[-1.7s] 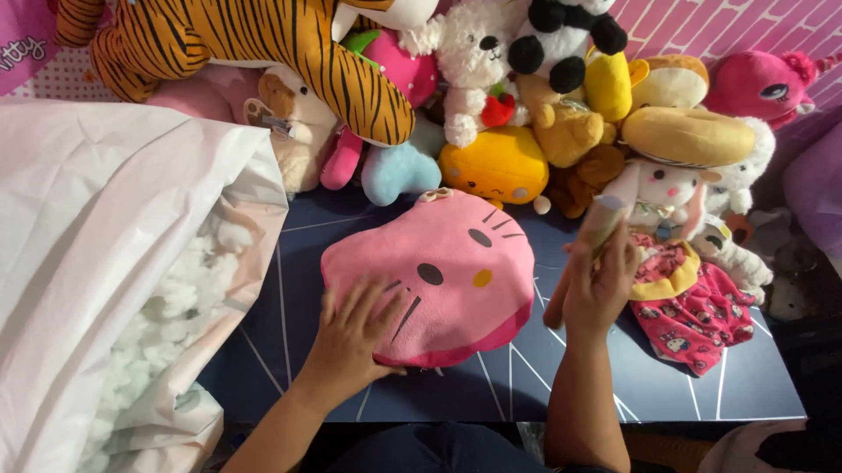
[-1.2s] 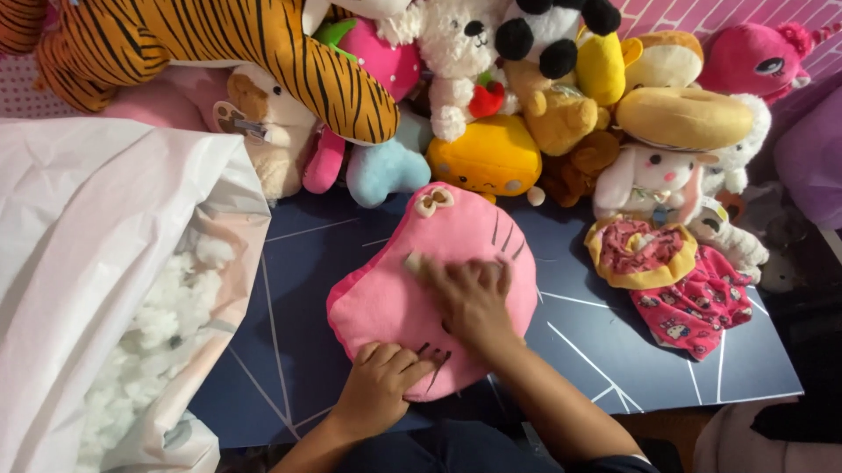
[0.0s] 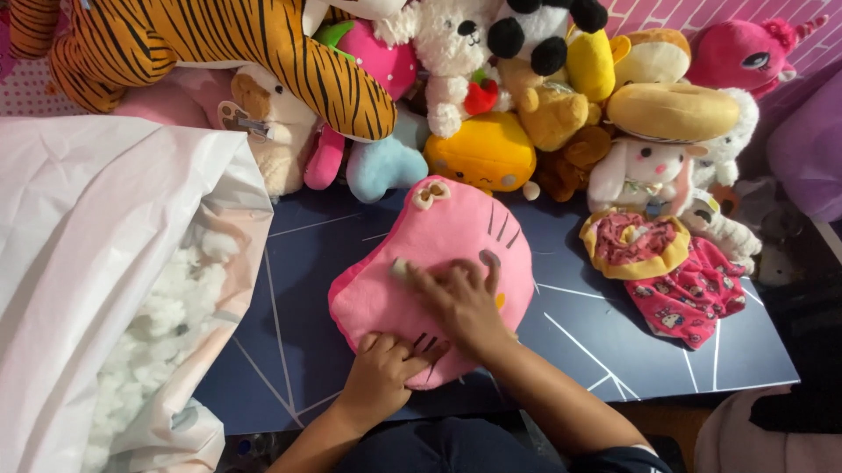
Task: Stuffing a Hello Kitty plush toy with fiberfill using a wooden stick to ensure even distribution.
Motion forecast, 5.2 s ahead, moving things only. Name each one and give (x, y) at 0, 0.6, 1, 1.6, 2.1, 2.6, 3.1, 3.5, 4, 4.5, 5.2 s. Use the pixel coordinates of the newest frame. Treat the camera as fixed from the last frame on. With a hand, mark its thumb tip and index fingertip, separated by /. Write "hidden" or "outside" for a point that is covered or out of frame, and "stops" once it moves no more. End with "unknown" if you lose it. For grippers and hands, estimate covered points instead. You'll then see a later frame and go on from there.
wooden stick: (437, 294) (489, 233) (481, 277) (468, 244) (525, 217) (420, 304) (450, 251) (478, 231) (487, 266) (426, 286) (486, 229)
right hand: (432, 293)/(411, 261) (477, 213)/(480, 191) (471, 253)/(462, 236) (454, 233)/(449, 207) (511, 202)/(517, 182) (402, 352)/(389, 280) (434, 240)/(430, 215) (461, 211)/(463, 192) (482, 247)/(473, 225) (416, 278)/(403, 250) (468, 210)/(473, 186)

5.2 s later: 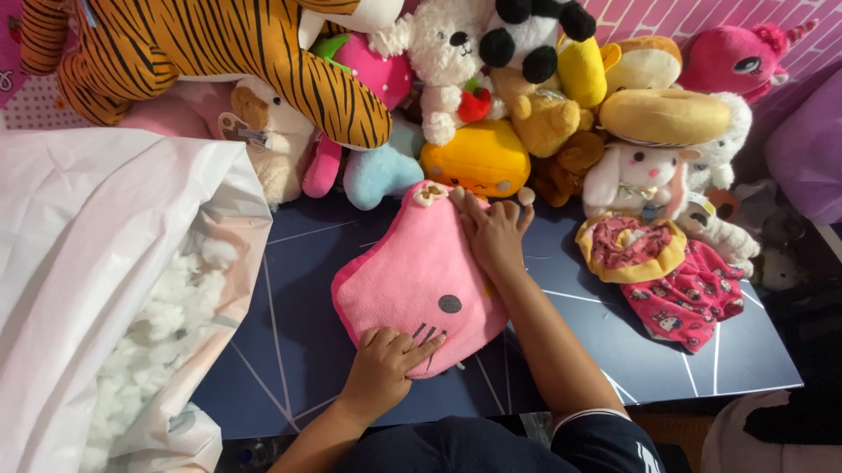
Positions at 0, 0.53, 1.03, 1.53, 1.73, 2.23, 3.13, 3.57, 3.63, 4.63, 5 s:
pink Hello Kitty plush: (424, 280) (427, 279) (425, 272) (420, 276) (423, 275) (426, 275) (414, 257) stops
wooden stick: (482, 233) (463, 289) (424, 260) (475, 218) (494, 215) (427, 288) (549, 231) (540, 248) hidden hidden hidden
left hand: (397, 358)/(442, 340) (409, 363)/(440, 350) (405, 355)/(440, 336) (403, 353)/(441, 337) (402, 355)/(444, 340) (409, 364)/(443, 344) (348, 338)/(365, 282) (386, 348)/(348, 309) (382, 349)/(341, 316) (351, 331)/(322, 279) (381, 335)/(323, 277)
right hand: (463, 214)/(468, 191) (456, 266)/(447, 246) (429, 272)/(410, 240) (463, 210)/(465, 188) (481, 201)/(486, 180) (422, 294)/(404, 265) (530, 224)/(544, 204) (505, 223)/(498, 208) stops

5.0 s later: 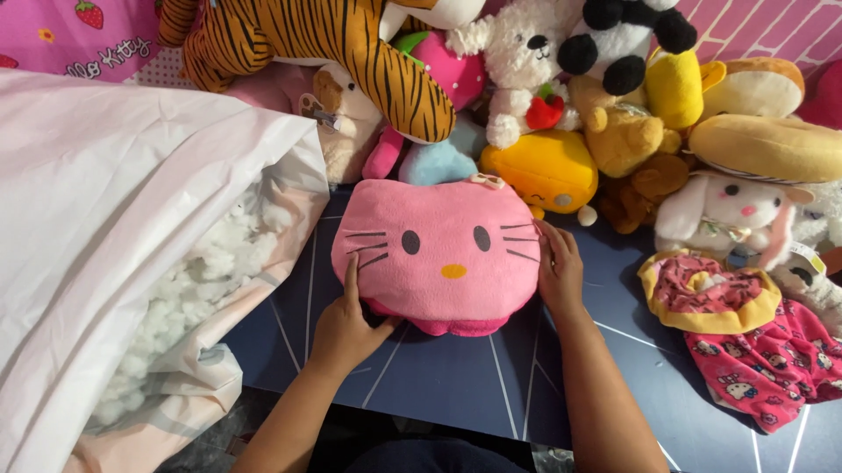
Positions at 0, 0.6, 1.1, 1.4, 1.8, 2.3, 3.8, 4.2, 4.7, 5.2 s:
pink Hello Kitty plush: (437, 254) (436, 257) (446, 236) (453, 240) (452, 211) (453, 205) (455, 241) stops
left hand: (396, 322)/(352, 254) (369, 226)/(335, 213) (381, 219)/(358, 195) (379, 220)/(380, 219) (407, 251)/(379, 196) (397, 236)/(381, 206) (369, 246)/(371, 221) stops
right hand: (542, 236)/(537, 220) (507, 254)/(540, 210) (495, 266)/(541, 214) (516, 246)/(544, 222) (520, 244)/(539, 217) (489, 263)/(521, 220) (555, 272)/(571, 251) (548, 264)/(558, 239) stops

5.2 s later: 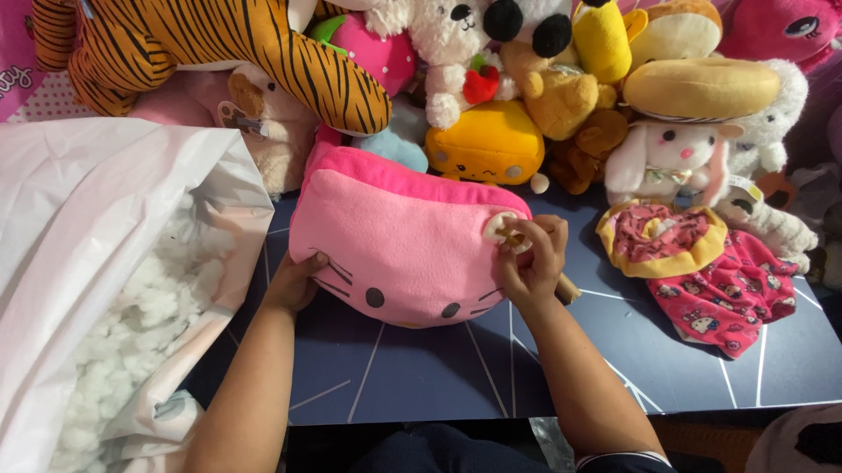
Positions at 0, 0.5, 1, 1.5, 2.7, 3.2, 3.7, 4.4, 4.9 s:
left hand: (327, 255)/(325, 228) (329, 255)/(327, 226) (329, 255)/(327, 228) (330, 254)/(327, 226) (329, 254)/(326, 229) (329, 253)/(327, 227) (333, 247)/(329, 222) (297, 233)/(303, 212) (303, 228)/(321, 207)
right hand: (507, 243)/(512, 222) (509, 245)/(512, 240) (509, 243)/(511, 219) (504, 240)/(511, 238) (511, 244)/(508, 239) (515, 239)/(505, 231) (510, 225)/(542, 190) (492, 229)/(510, 197) (449, 256)/(465, 218)

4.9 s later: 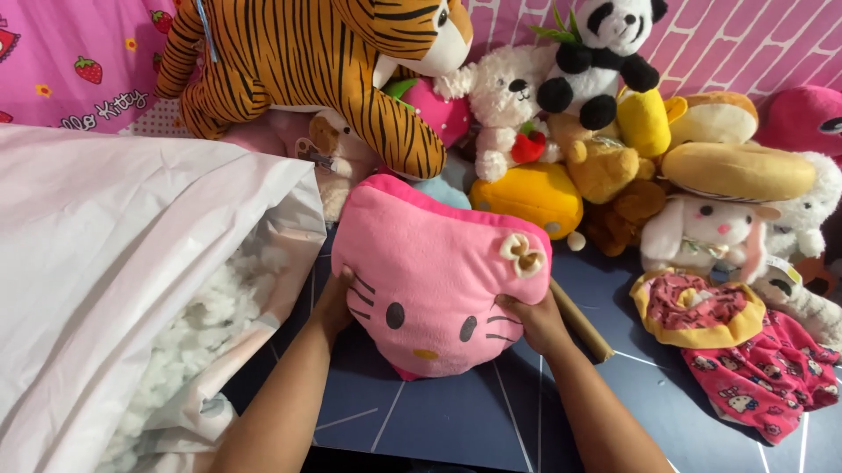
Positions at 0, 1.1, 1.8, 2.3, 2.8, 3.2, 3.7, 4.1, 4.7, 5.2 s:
pink Hello Kitty plush: (438, 276) (415, 290) (422, 347) (427, 354) (422, 353) stops
wooden stick: (576, 319) (556, 292) (632, 278) (587, 299) (567, 296) (591, 286) (603, 294) (579, 301) (614, 305) (604, 296)
left hand: (361, 254)/(373, 238) (348, 263)/(309, 226) (378, 295)/(364, 250) (466, 288)/(443, 255) (462, 289)/(441, 255) (465, 296)/(440, 255) (463, 294)/(439, 255) (460, 291)/(437, 254) (459, 289)/(435, 253) (446, 284)/(422, 244)
right hand: (487, 298)/(505, 264) (536, 287)/(551, 262) (648, 259)/(648, 253) (625, 276)/(611, 292) (590, 279)/(585, 295) (611, 273)/(606, 283) (622, 273)/(617, 292) (600, 280)/(599, 298) (628, 284)/(624, 300) (633, 282)/(621, 289)

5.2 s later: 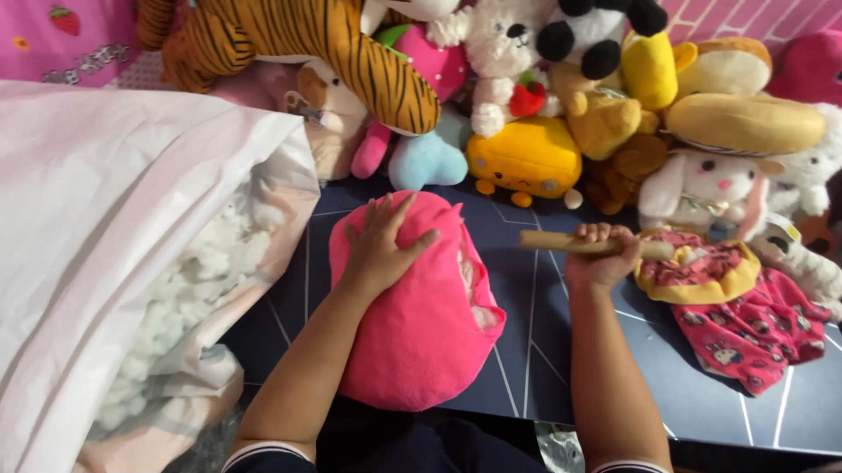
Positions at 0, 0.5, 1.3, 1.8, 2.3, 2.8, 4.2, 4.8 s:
wooden stick: (595, 244) (568, 237) (537, 219) (490, 253) (551, 221) (503, 265) (516, 258) (545, 248)
small white fiberfill tuft: hidden hidden (493, 250) (476, 279) (472, 280) hidden hidden hidden
left hand: (436, 231)/(413, 193) (270, 247)/(262, 203) (469, 256)/(487, 232) (439, 258)/(418, 213) (444, 262)/(419, 213) (441, 262)/(416, 213) (454, 248)/(433, 201) (451, 247)/(430, 201)
right hand: (625, 232)/(612, 239) (599, 224)/(583, 223) (522, 255)/(543, 221) (481, 284)/(480, 252) (547, 235)/(548, 223) (514, 242)/(497, 257) (516, 241)/(502, 248) (549, 233)/(527, 237)

